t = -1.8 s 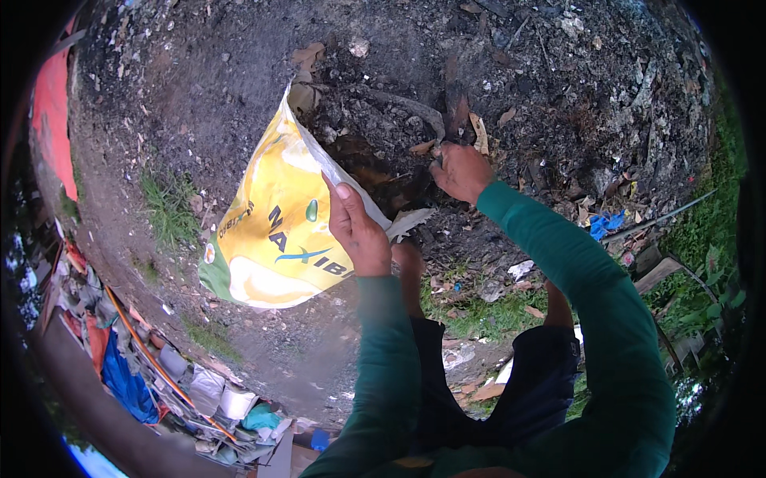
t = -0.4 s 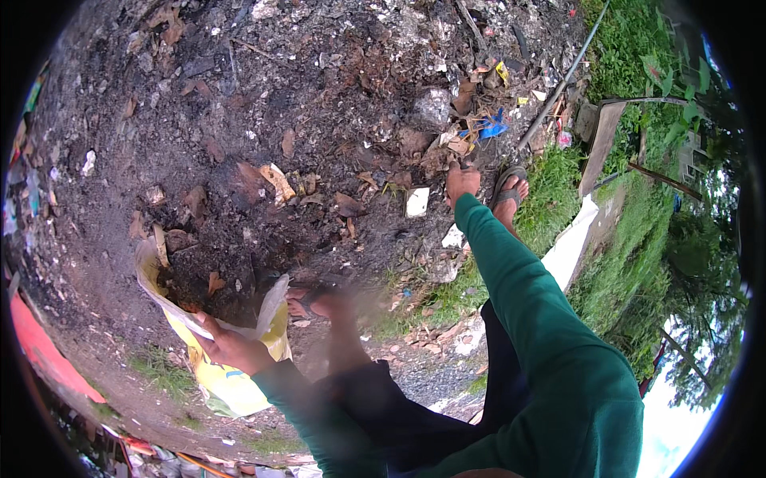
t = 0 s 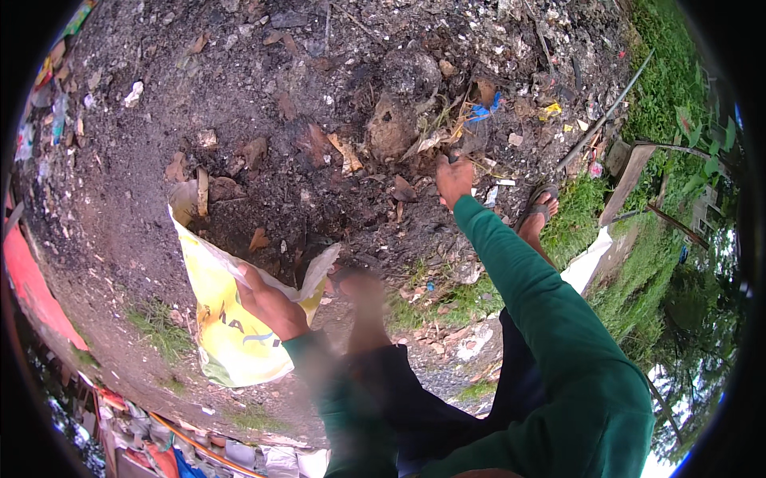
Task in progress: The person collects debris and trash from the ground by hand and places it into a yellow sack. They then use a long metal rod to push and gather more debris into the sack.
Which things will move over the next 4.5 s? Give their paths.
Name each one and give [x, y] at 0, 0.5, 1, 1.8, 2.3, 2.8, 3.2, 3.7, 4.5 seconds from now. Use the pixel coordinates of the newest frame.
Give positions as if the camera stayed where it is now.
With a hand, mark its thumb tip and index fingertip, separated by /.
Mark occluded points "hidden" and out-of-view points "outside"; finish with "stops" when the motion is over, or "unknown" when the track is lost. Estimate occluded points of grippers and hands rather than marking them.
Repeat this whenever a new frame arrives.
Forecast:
yellow woven sack: [239, 320] [219, 320] [208, 334] [232, 330] [254, 322] [266, 318] [237, 316] [218, 308] [217, 321]
metal hand trowel: [452, 141] [371, 116] [294, 175] [376, 151] [491, 208] [457, 200] [424, 215] [386, 220] [330, 137]
blue plastic scrap: [483, 110] [323, 79] [220, 210] hidden hidden hidden hidden hidden hidden
left hand: [240, 266]/[243, 260] [238, 270]/[248, 251] [228, 279]/[240, 258] [238, 266]/[212, 266] [231, 269]/[220, 270] [229, 266]/[226, 273] [232, 268]/[229, 262] [232, 268]/[230, 254] [227, 276]/[232, 256]
right hand: [438, 160]/[440, 167] [371, 147]/[385, 142] [316, 224]/[321, 208] [425, 202]/[428, 189] [454, 219]/[458, 221] [427, 228]/[426, 237] [388, 228]/[391, 233] [344, 244]/[346, 239] [335, 195]/[343, 187]

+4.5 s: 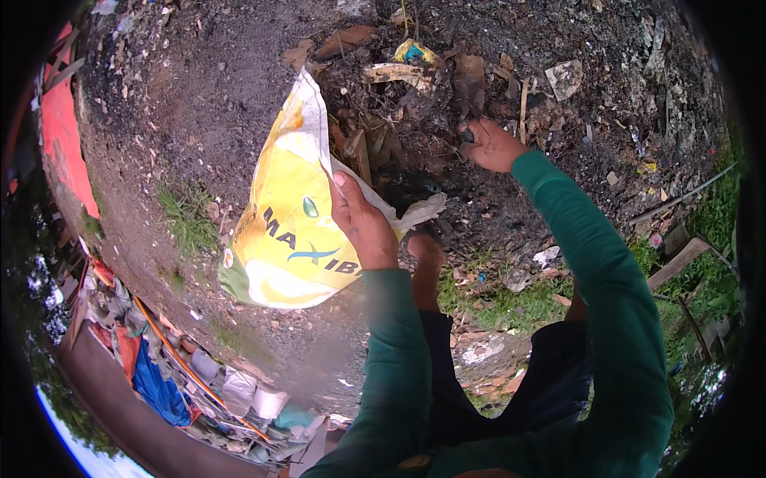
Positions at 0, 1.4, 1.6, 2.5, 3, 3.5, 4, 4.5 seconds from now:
yellow woven sack: [293, 221] [265, 246] [262, 244] [274, 246] [303, 243] [319, 249] stops
metal hand trowel: [467, 96] [495, 26] [495, 26] [495, 26] [492, 24] [684, 181] [634, 109] [622, 177]
left hand: [336, 175]/[339, 159] [289, 219]/[315, 211] [288, 218]/[313, 211] [317, 196]/[318, 190] [340, 206]/[344, 205] [325, 206]/[329, 203] [337, 197]/[329, 188] [340, 202]/[332, 199]
right hand: [464, 148]/[471, 145] [373, 153]/[361, 149] [313, 179]/[299, 168] outside [490, 71]/[505, 75] [673, 206]/[667, 218] [610, 128]/[607, 142] [615, 220]/[618, 221]

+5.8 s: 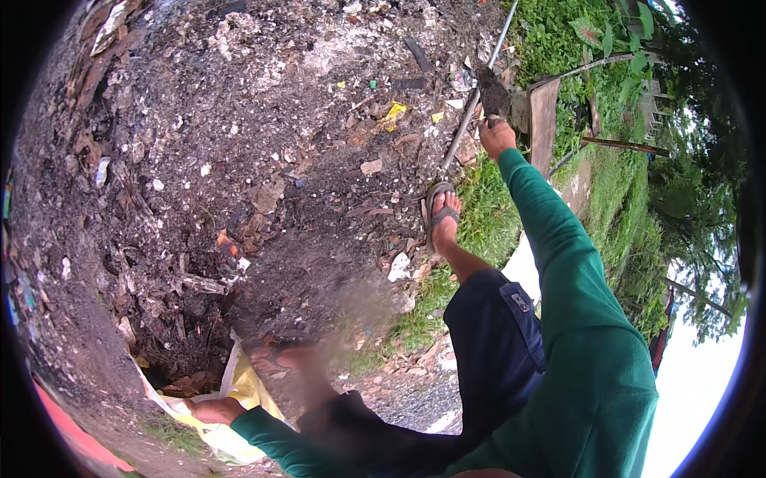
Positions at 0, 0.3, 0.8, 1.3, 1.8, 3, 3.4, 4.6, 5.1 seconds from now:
yellow woven sack: [227, 418] [232, 401] [228, 403] [215, 424] [188, 420] [194, 427] [191, 430] [184, 438] [188, 423]
metal hand trowel: [492, 96] [465, 92] [337, 155] [413, 135] [305, 218] [282, 234] stops
thin metal wire: hidden hidden hidden hidden hidden [124, 302] [102, 273] [200, 336] [210, 347]
yellow wrapper: [394, 114] [394, 114] [315, 166] [274, 226] stops
left hand: [188, 405]/[182, 396] [193, 395]/[186, 403] [203, 394]/[191, 397] [198, 401]/[200, 397] [179, 389]/[182, 376] [187, 391]/[187, 377] [187, 393]/[187, 378] [172, 407]/[188, 398] [181, 397]/[196, 384]
right hand: [479, 124]/[489, 130] [448, 117]/[454, 126] [318, 200]/[329, 194] [406, 166]/[412, 180] [290, 251]/[298, 246] [106, 272]/[119, 250] [81, 216]/[103, 222] [203, 342]/[225, 333] [297, 241]/[309, 239]

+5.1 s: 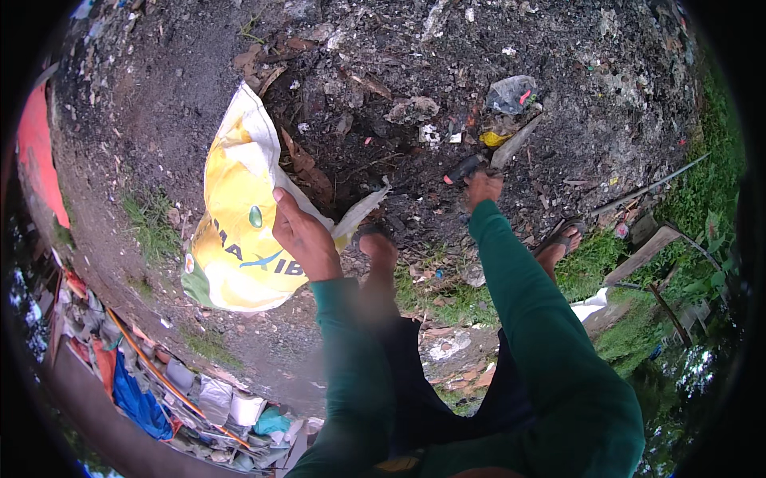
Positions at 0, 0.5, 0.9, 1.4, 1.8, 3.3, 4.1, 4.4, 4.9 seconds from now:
yellow woven sack: [245, 227] [241, 225] [234, 230] [223, 218] [222, 221] [225, 246] [167, 352] [170, 381] [179, 387]
metal hand trowel: [503, 149] [506, 148] [525, 173] [411, 131] [446, 118] [298, 151] [168, 395] [150, 460] [203, 469]
yellow wrapper: [492, 139] [492, 139] [492, 139] [492, 139] [492, 139] [324, 112] [155, 354] [148, 390] [158, 394]
left hand: [278, 191]/[301, 193] [277, 181]/[267, 182] [266, 186]/[264, 181] [266, 170]/[291, 193] [258, 170]/[280, 156] [281, 191]/[301, 180] [167, 356]/[170, 342] [163, 384]/[162, 374] [167, 392]/[170, 384]
right hand: [478, 162]/[479, 168] [467, 162]/[469, 169] [501, 178]/[501, 182] [440, 140]/[439, 148] [446, 148]/[450, 151] [349, 190]/[359, 174] [212, 384]/[218, 371] [182, 454]/[191, 450] [219, 455]/[231, 447]

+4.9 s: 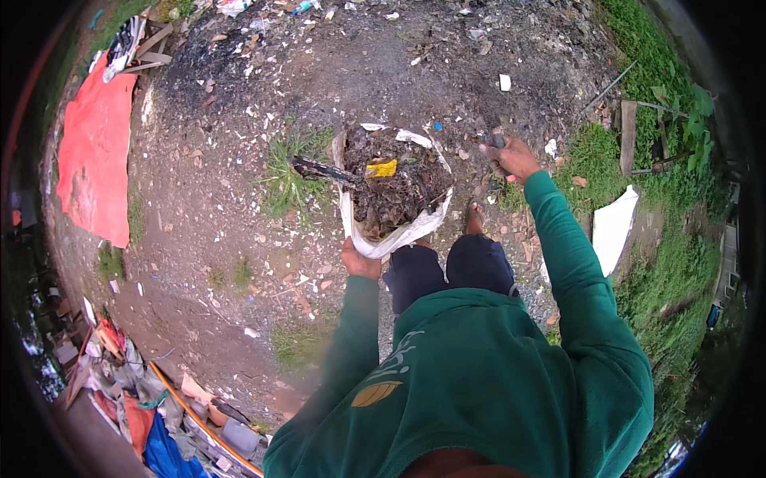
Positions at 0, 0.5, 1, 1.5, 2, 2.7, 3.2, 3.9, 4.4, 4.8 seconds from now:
yellow woven sack: [390, 191] [379, 204] [382, 167] [352, 187] [358, 211] [351, 224] [352, 216] [372, 203] [422, 214] [422, 214]
metal hand trowel: [479, 139] [434, 155] [422, 137] [428, 120] [410, 118] [298, 199] [376, 173] [494, 154] [561, 342] [537, 335]
yellow wrapper: [382, 168] [369, 197] [373, 166] [365, 185] [364, 207] [357, 209] [353, 211] [371, 199] hidden hidden
left hand: [350, 234]/[361, 217] [345, 262]/[351, 248] [326, 231]/[333, 218] [328, 285]/[331, 267] [339, 274]/[344, 258] [330, 256]/[330, 258] [330, 242]/[338, 248] [302, 268]/[307, 262] [402, 265]/[399, 269] [458, 244]/[446, 249]
right hand: [481, 149]/[485, 149] [434, 172]/[438, 174] [426, 148]/[430, 151] [426, 139]/[429, 144] [419, 145]/[421, 142] [339, 224]/[339, 217] [411, 194]/[408, 184] [503, 196]/[507, 185] [546, 342]/[546, 344] [519, 339]/[519, 343]

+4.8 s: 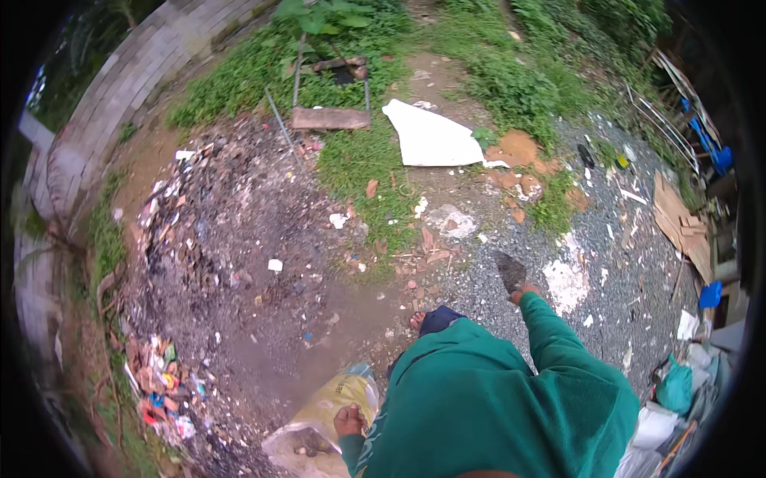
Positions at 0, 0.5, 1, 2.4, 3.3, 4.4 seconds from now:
metal hand trowel: [511, 271] [555, 336] [572, 345] [555, 252] [502, 180] [422, 100]
left hand: [354, 405]/[360, 409] [401, 362]/[399, 367] [426, 354]/[424, 356] [419, 330]/[416, 338] [388, 313]/[381, 313] [311, 228]/[307, 233]
right hand: [509, 299]/[518, 293] [547, 352]/[553, 353] [558, 359]/[563, 360] [556, 250]/[559, 258] [504, 178]/[507, 184] [422, 116]/[424, 118]

